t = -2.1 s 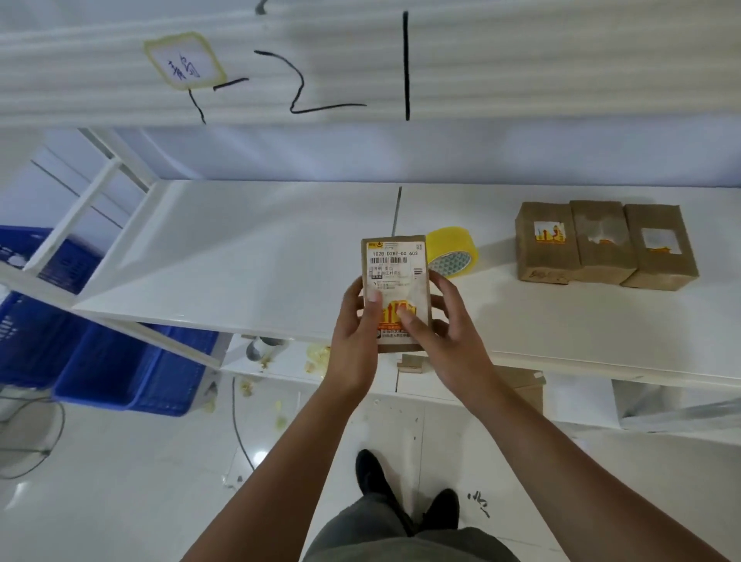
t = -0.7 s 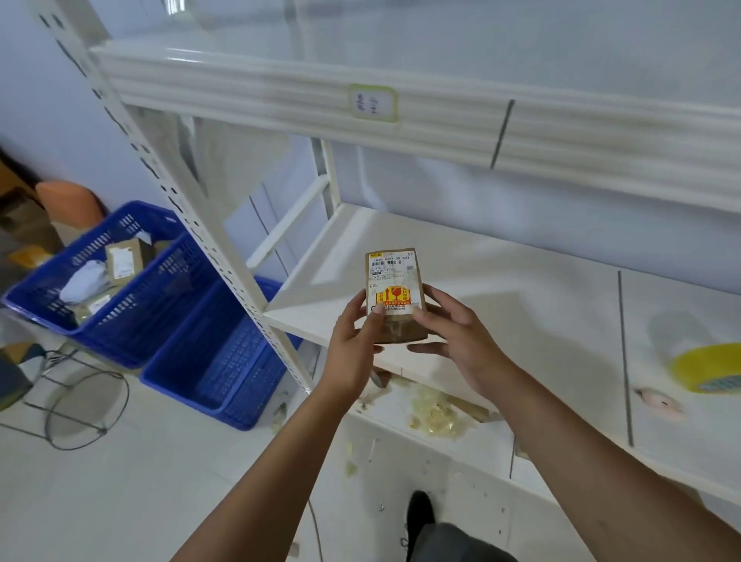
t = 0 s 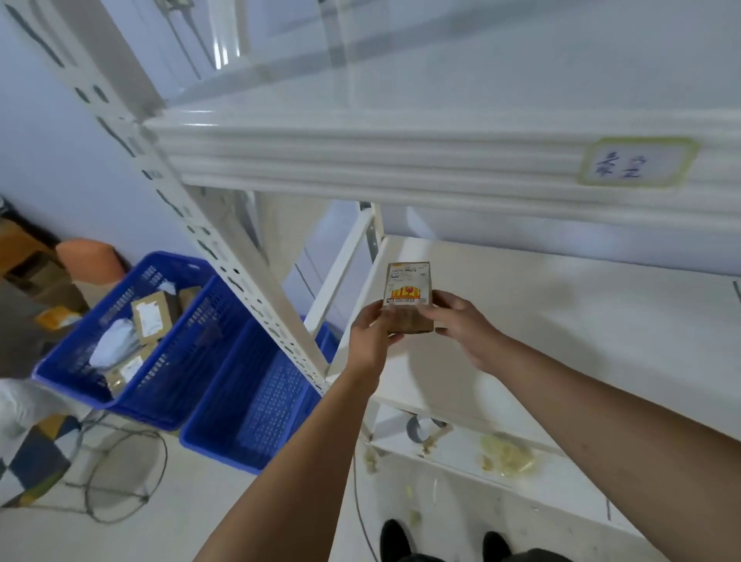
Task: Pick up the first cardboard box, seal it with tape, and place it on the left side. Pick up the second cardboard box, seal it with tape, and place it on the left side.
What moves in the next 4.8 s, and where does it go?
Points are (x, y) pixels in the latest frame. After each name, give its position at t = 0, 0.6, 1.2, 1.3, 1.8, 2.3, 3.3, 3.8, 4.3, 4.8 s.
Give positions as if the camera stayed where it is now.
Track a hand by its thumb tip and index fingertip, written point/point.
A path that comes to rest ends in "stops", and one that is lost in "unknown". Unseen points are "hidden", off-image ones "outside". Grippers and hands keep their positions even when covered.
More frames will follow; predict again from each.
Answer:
small cardboard box with shipping label: (409, 297) (407, 273) stops
left hand: (391, 310)/(395, 303) (385, 287)/(389, 278) (382, 280)/(366, 278) (402, 287)/(386, 277) (737, 383)/outside outside outside outside outside outside
right hand: (419, 306)/(415, 295) (405, 292)/(412, 272) (410, 283)/(437, 265) (432, 283)/(452, 262) outside outside outside outside outside outside

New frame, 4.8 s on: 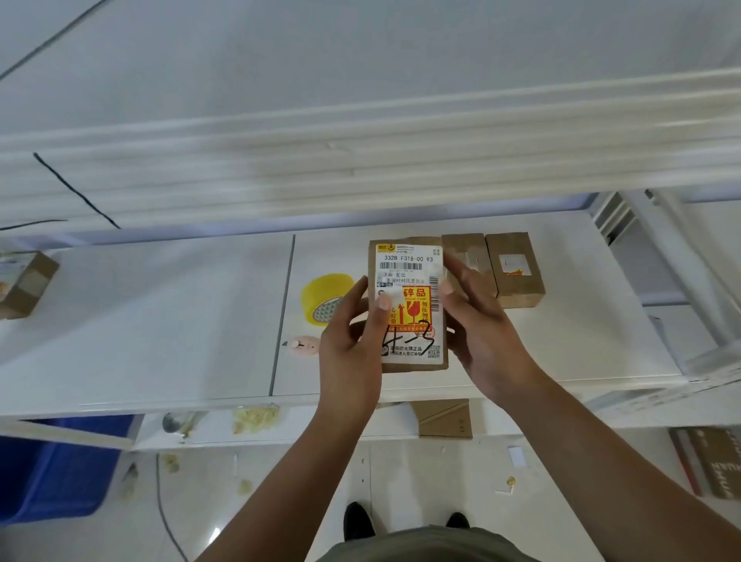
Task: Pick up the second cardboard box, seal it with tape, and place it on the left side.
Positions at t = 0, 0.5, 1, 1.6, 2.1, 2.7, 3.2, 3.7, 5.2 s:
cardboard box marked 4-3: (408, 304) (411, 308) (406, 322) (396, 324) stops
yellow tape roll: (328, 299) (328, 299) (328, 299) (328, 299) (329, 299) (325, 299) (331, 300) (437, 285) (441, 297)
left hand: (381, 293)/(370, 273) (392, 303)/(398, 298) (393, 302)/(403, 302) (321, 299)/(316, 306) (321, 333)/(310, 317) (297, 310)/(309, 312) (299, 321)/(301, 310) (364, 299)/(368, 295) (348, 308)/(349, 301)
right hand: (440, 281)/(436, 251) (423, 285)/(408, 291) (407, 297)/(407, 302) (397, 296)/(410, 308) (341, 312)/(334, 260) (340, 305)/(326, 277) (347, 303)/(333, 275) (453, 305)/(447, 268) (426, 280)/(449, 282)

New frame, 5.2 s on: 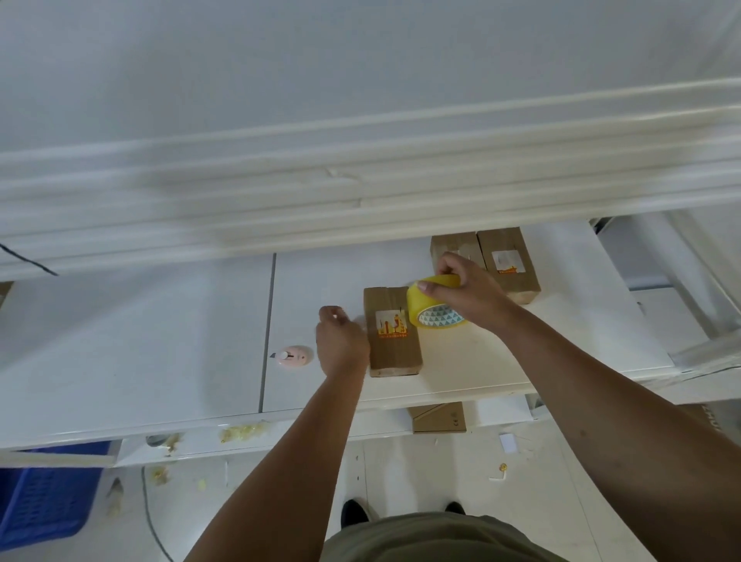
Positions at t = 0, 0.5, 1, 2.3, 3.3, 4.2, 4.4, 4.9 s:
cardboard box marked 4-3: (393, 331) (384, 328) (352, 335) (359, 345) (329, 348) (326, 347) (337, 340) (349, 339)
yellow tape roll: (438, 302) (451, 312) (449, 323) (442, 341) stops
small pink box cutter: (294, 356) (294, 356) (294, 356) (404, 312) (398, 321) hidden hidden hidden
left hand: (338, 315)/(339, 308) (414, 349)/(390, 305) (385, 353)/(355, 312) (384, 338)/(352, 286) (356, 358)/(320, 303) (285, 327)/(311, 320) (289, 319)/(318, 310) (335, 312)/(330, 293)
right hand: (420, 284)/(444, 285) (430, 290)/(457, 293) (420, 314)/(445, 297) (400, 307)/(404, 315) (397, 320)/(401, 318) (347, 317)/(347, 332) (363, 313)/(363, 312) (358, 301)/(370, 294)

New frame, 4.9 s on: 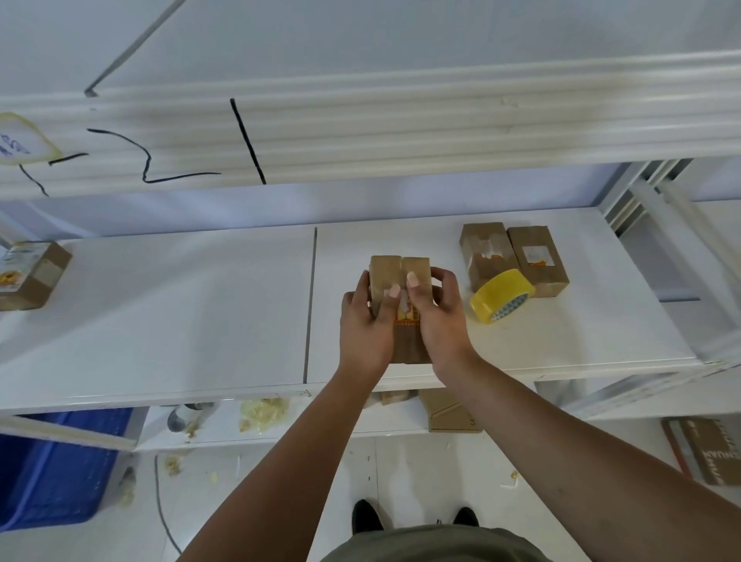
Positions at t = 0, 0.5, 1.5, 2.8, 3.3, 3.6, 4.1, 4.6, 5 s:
cardboard box marked 4-3: (402, 308) (397, 316) (375, 313) (375, 313) (375, 313) (375, 313) (376, 315) (370, 298) (349, 266)
yellow tape roll: (501, 297) (501, 297) (501, 297) (477, 293) (440, 306) (436, 302) (432, 305) (433, 296) (412, 244)
left hand: (393, 281)/(384, 267) (383, 294)/(362, 281) (395, 290)/(403, 276) (383, 302)/(390, 302) (328, 296)/(341, 299) (331, 296)/(342, 297) (351, 295)/(334, 282) (398, 328)/(347, 286) (364, 293)/(322, 261)
right hand: (413, 273)/(420, 270) (406, 284)/(414, 285) (465, 269)/(455, 260) (455, 292)/(467, 295) (404, 282)/(431, 294) (404, 283)/(433, 292) (405, 289)/(432, 299) (402, 274)/(429, 288) (434, 239)/(427, 267)

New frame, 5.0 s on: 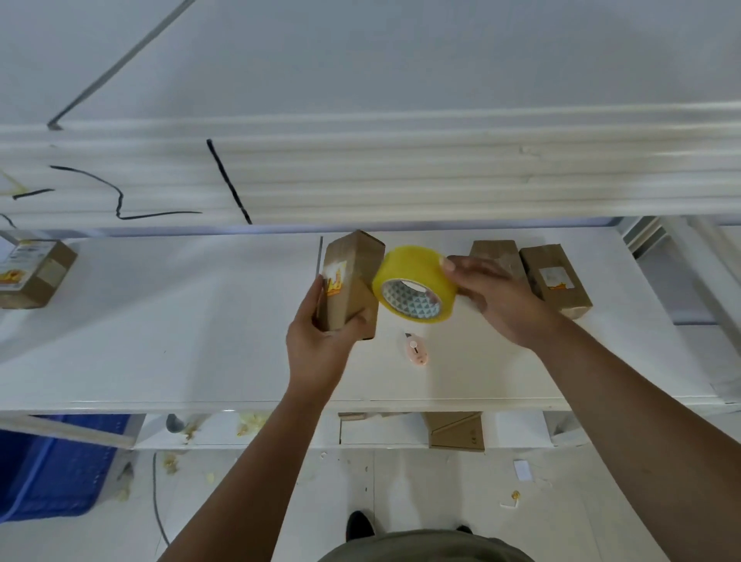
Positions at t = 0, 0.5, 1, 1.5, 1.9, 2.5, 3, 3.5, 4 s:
cardboard box marked 4-3: (351, 285) (361, 292) (370, 297) (356, 281) (384, 299) (383, 306) (372, 297) (379, 303) (357, 296)
yellow tape roll: (413, 284) (441, 326) (433, 338) (427, 325) (435, 323) (444, 327) (460, 321) (455, 314) (429, 297)
left hand: (365, 317)/(324, 279) (327, 304)/(351, 290) (329, 317)/(364, 306) (323, 296)/(332, 292) (360, 318)/(394, 321) (396, 333)/(375, 298) (366, 315)/(355, 300) (367, 325)/(380, 306) (341, 287)/(351, 291)
right hand: (440, 266)/(432, 291) (428, 285)/(465, 320) (408, 289)/(440, 327) (420, 302)/(446, 337) (410, 299)/(463, 331) (428, 285)/(445, 324) (446, 285)/(465, 313) (423, 282)/(451, 307) (445, 282)/(444, 295)

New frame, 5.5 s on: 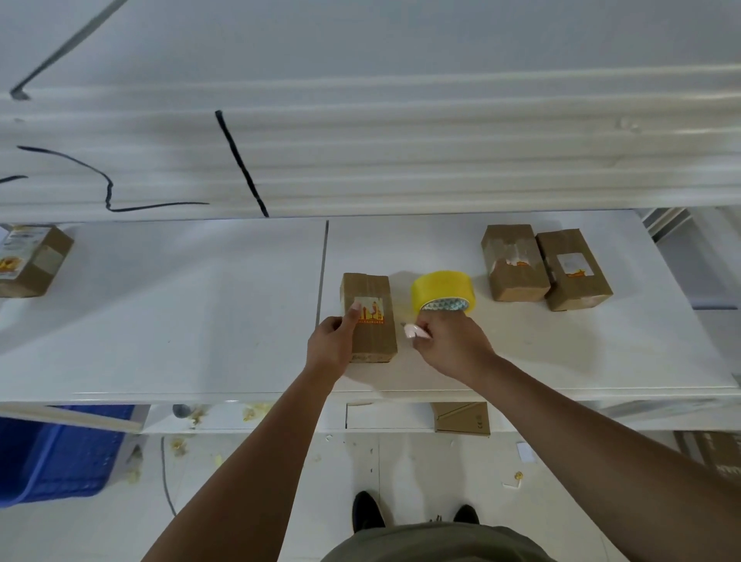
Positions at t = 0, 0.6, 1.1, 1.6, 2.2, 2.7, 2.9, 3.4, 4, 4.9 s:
cardboard box marked 4-3: (368, 316) (368, 319) (353, 314) (354, 333) (367, 321) (383, 302) (388, 309) (378, 313) (369, 310) (170, 352)
small pink box cutter: (416, 331) (396, 303) (402, 353) (417, 381) (417, 381) (417, 381) (417, 381) (417, 381) hidden hidden
left hand: (355, 303)/(356, 325) (353, 304)/(354, 326) (334, 303)/(341, 324) (336, 329)/(346, 338) (347, 315)/(361, 317) (359, 282)/(368, 273) (368, 290)/(376, 278) (353, 289)/(375, 286) (330, 296)/(362, 303) (144, 409)/(140, 375)
right hand: (412, 334)/(421, 337) (396, 299)/(400, 311) (400, 335)/(407, 332) (424, 340)/(423, 343) (393, 298)/(397, 307) (412, 281)/(419, 279) (426, 282)/(418, 259) (385, 287)/(404, 269) (382, 319)/(382, 298) (197, 387)/(203, 324)

